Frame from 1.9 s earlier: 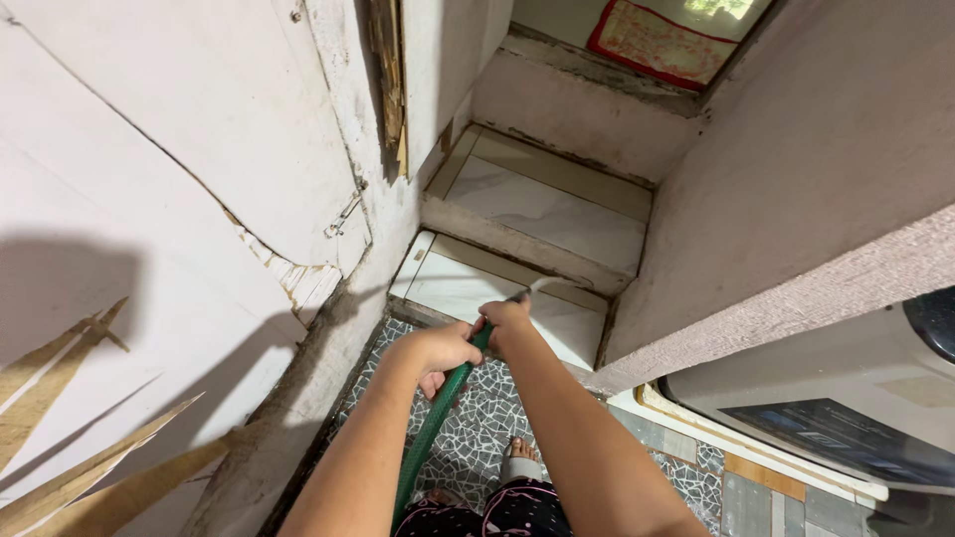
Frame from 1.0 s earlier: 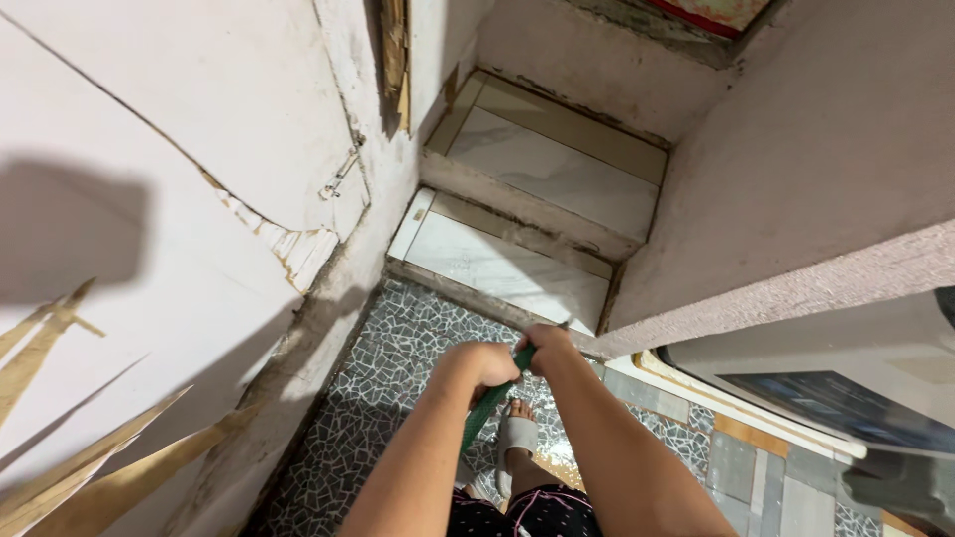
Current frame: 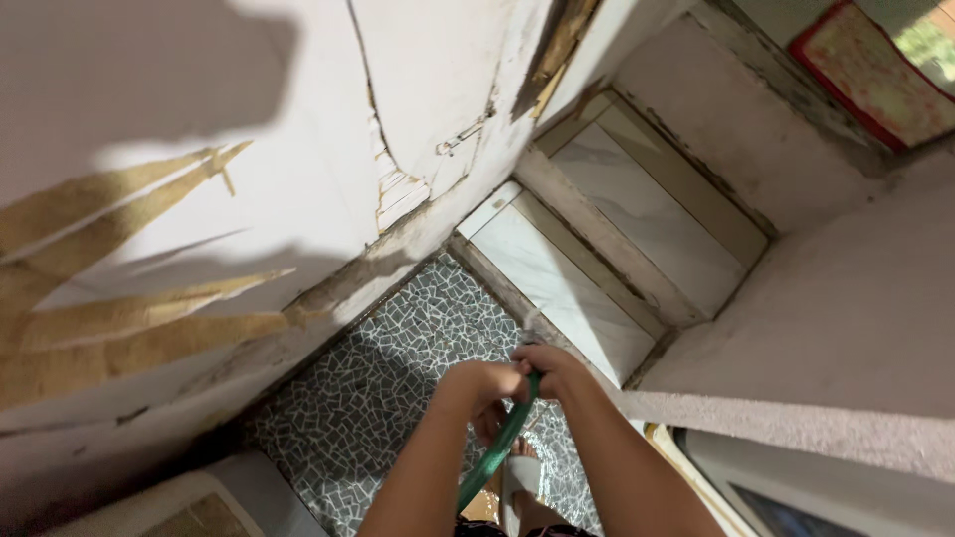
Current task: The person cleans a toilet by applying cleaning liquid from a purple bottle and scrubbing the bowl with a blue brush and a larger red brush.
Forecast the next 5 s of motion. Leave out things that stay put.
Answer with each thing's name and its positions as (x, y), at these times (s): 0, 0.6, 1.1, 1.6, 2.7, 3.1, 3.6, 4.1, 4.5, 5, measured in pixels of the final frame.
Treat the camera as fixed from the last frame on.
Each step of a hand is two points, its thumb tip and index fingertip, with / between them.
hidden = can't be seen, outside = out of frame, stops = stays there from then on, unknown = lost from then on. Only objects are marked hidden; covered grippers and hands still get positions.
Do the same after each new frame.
green garden hose with nozzle: (510, 430) (521, 421) (556, 434) (496, 450) outside outside outside outside outside outside
left hand: (525, 396)/(518, 414) (476, 333)/(479, 336) (494, 322)/(484, 310) (472, 388)/(486, 390) outside outside outside outside outside outside
right hand: (511, 352)/(519, 351) (492, 383)/(495, 352) (514, 402)/(512, 372) (474, 400)/(474, 400) (249, 523)/(246, 528) outside outside outside outside outside

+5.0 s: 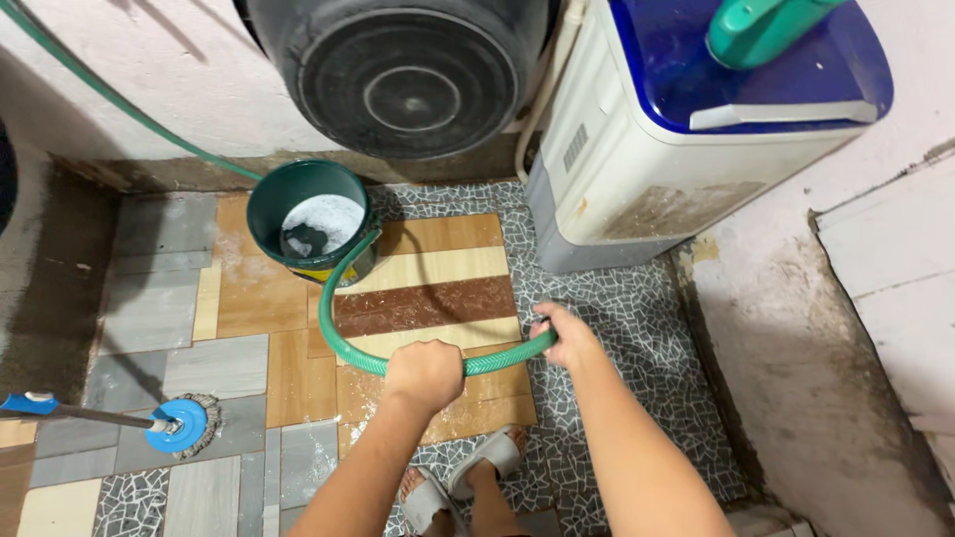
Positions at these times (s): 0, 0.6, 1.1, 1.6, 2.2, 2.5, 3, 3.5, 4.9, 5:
green garden hose with nozzle: (480, 364) (547, 312) (564, 280) (539, 344) (460, 347) (492, 314) (525, 396) (536, 384) outside outside
left hand: (448, 374)/(443, 379) (558, 329)/(541, 336) (596, 283)/(573, 312) (557, 365)/(529, 361) (458, 449)/(486, 431) (504, 445)/(499, 449) (436, 498)/(447, 486) (454, 404)/(462, 424) outside outside
right hand: (537, 309)/(542, 320) (526, 234)/(532, 256) (524, 204)/(531, 213) (534, 310)/(542, 309) (487, 324)/(460, 296) (520, 452)/(512, 399) (585, 388)/(580, 361) (593, 399)/(546, 400) outside outside

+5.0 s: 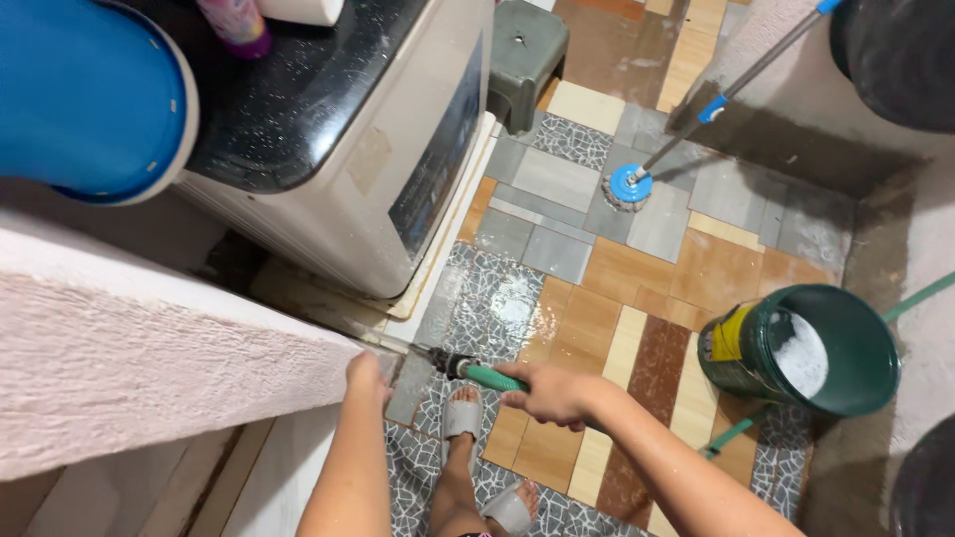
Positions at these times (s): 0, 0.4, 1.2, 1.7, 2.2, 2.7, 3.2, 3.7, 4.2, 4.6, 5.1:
green garden hose with nozzle: (495, 379) (456, 337) (687, 353) (832, 474) (833, 320) (672, 146) (678, 100) (689, 23) outside outside outside
left hand: (372, 351)/(375, 350) (386, 314)/(393, 324) (607, 264)/(596, 260) (772, 226)/(754, 220) (706, 166)/(686, 163) (617, 114)/(604, 117) (583, 63)/(573, 68) outside outside outside outside
right hand: (501, 403)/(491, 366) (465, 355)/(460, 326) (678, 353)/(680, 345) (886, 416)/(884, 428) (822, 251)/(824, 245) (675, 151)/(667, 139) (636, 49)/(639, 43) outside outside outside outside

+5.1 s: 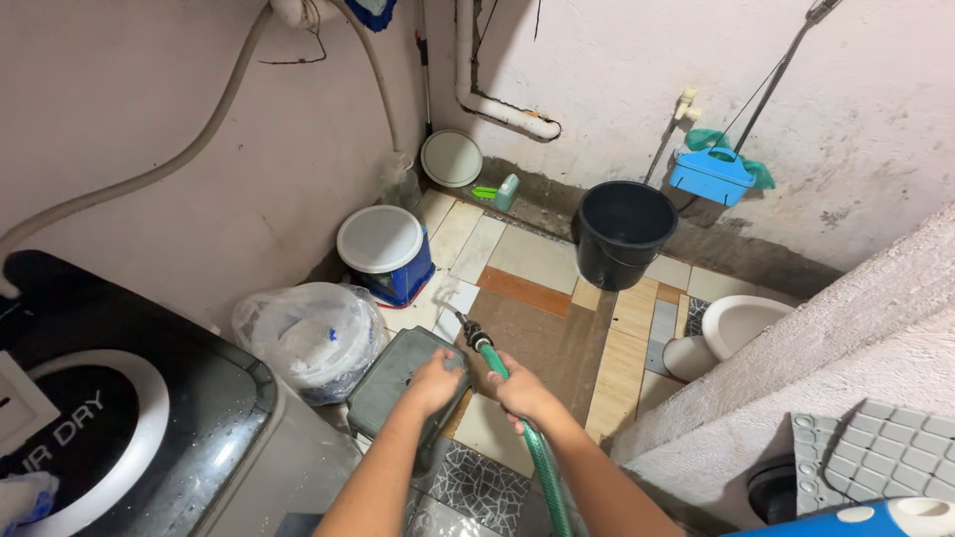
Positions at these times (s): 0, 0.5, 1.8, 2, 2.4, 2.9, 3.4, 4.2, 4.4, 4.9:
green garden hose with nozzle: (536, 445) (509, 443) (508, 421) (502, 417) (496, 424) (560, 450) outside outside outside outside
left hand: (460, 370)/(449, 355) (445, 373)/(435, 359) (438, 367)/(431, 344) (436, 372)/(430, 351) (430, 380)/(423, 357) (438, 404)/(431, 383) (411, 480)/(399, 456) (440, 487)/(430, 462) (462, 482)/(451, 458) (478, 440)/(472, 414)
right hand: (491, 375)/(495, 349) (460, 381)/(465, 361) (469, 341)/(480, 316) (461, 334)/(473, 308) (460, 334)/(476, 304) (526, 368)/(539, 348) (475, 522)/(476, 505) (539, 501)/(536, 492) (599, 507)/(600, 508) (641, 455)/(657, 442)

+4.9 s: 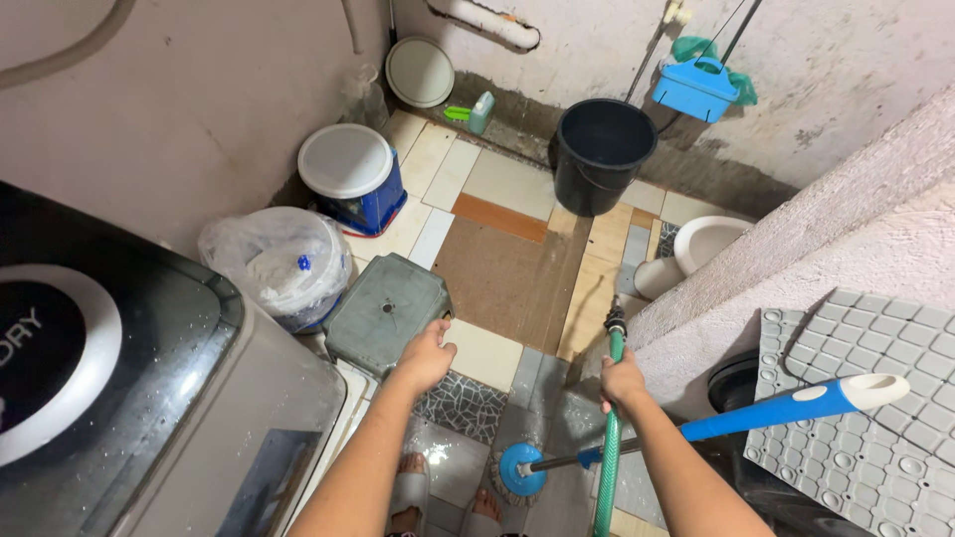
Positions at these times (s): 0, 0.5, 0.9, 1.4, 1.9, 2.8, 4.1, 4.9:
green garden hose with nozzle: (612, 430) (568, 413) (512, 411) (520, 395) (491, 389) (430, 315) outside (638, 405)
left hand: (452, 347)/(445, 325) (448, 320)/(444, 300) (423, 324)/(417, 306) (410, 314)/(406, 297) (434, 318)/(432, 302) (413, 299)/(429, 303) (617, 441)/(632, 455) (510, 287)/(515, 285)
right hand: (605, 358)/(620, 347) (528, 346)/(535, 324) (472, 340)/(485, 317) (495, 327)/(513, 312) (454, 323)/(468, 311) (457, 335)/(442, 345) outside (793, 500)/(805, 522)

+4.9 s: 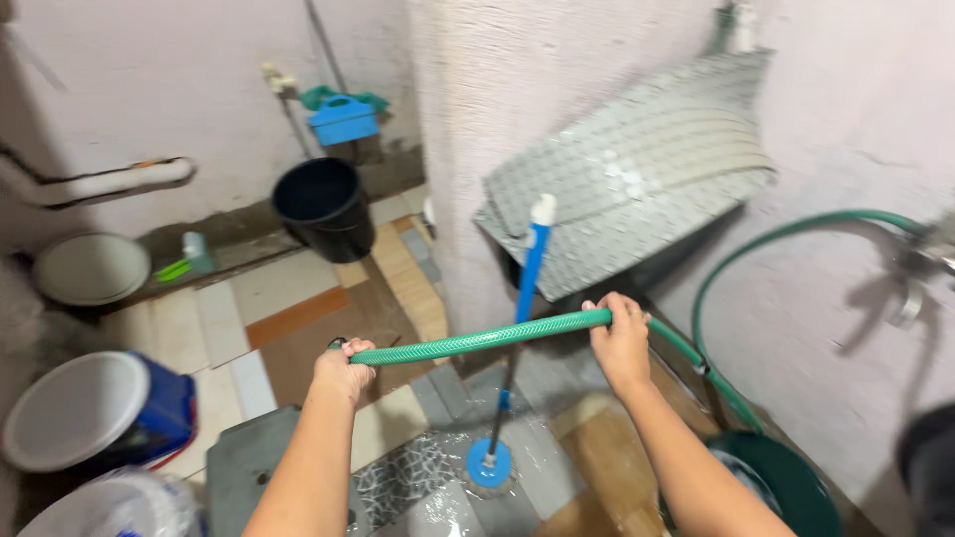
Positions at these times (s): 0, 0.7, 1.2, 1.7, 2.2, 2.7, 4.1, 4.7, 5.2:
green garden hose with nozzle: (485, 340) (256, 377) (143, 323) (130, 315) (145, 363) (162, 400) (442, 313) (424, 292) (413, 243)
left hand: (344, 351)/(344, 347) (135, 379)/(160, 372) (55, 307)/(87, 300) (37, 302)/(63, 295) (88, 361)/(118, 353) (90, 417)/(116, 404) (248, 282)/(243, 282) (264, 210)/(262, 210) (273, 147)/(273, 147)
right hand: (587, 306)/(602, 311) (287, 391)/(300, 383) (124, 326)/(131, 328) (133, 317)/(154, 328) (123, 359)/(153, 365) (128, 402)/(162, 405) (402, 255)/(419, 280) (395, 240)/(411, 249) (419, 180)/(436, 189)

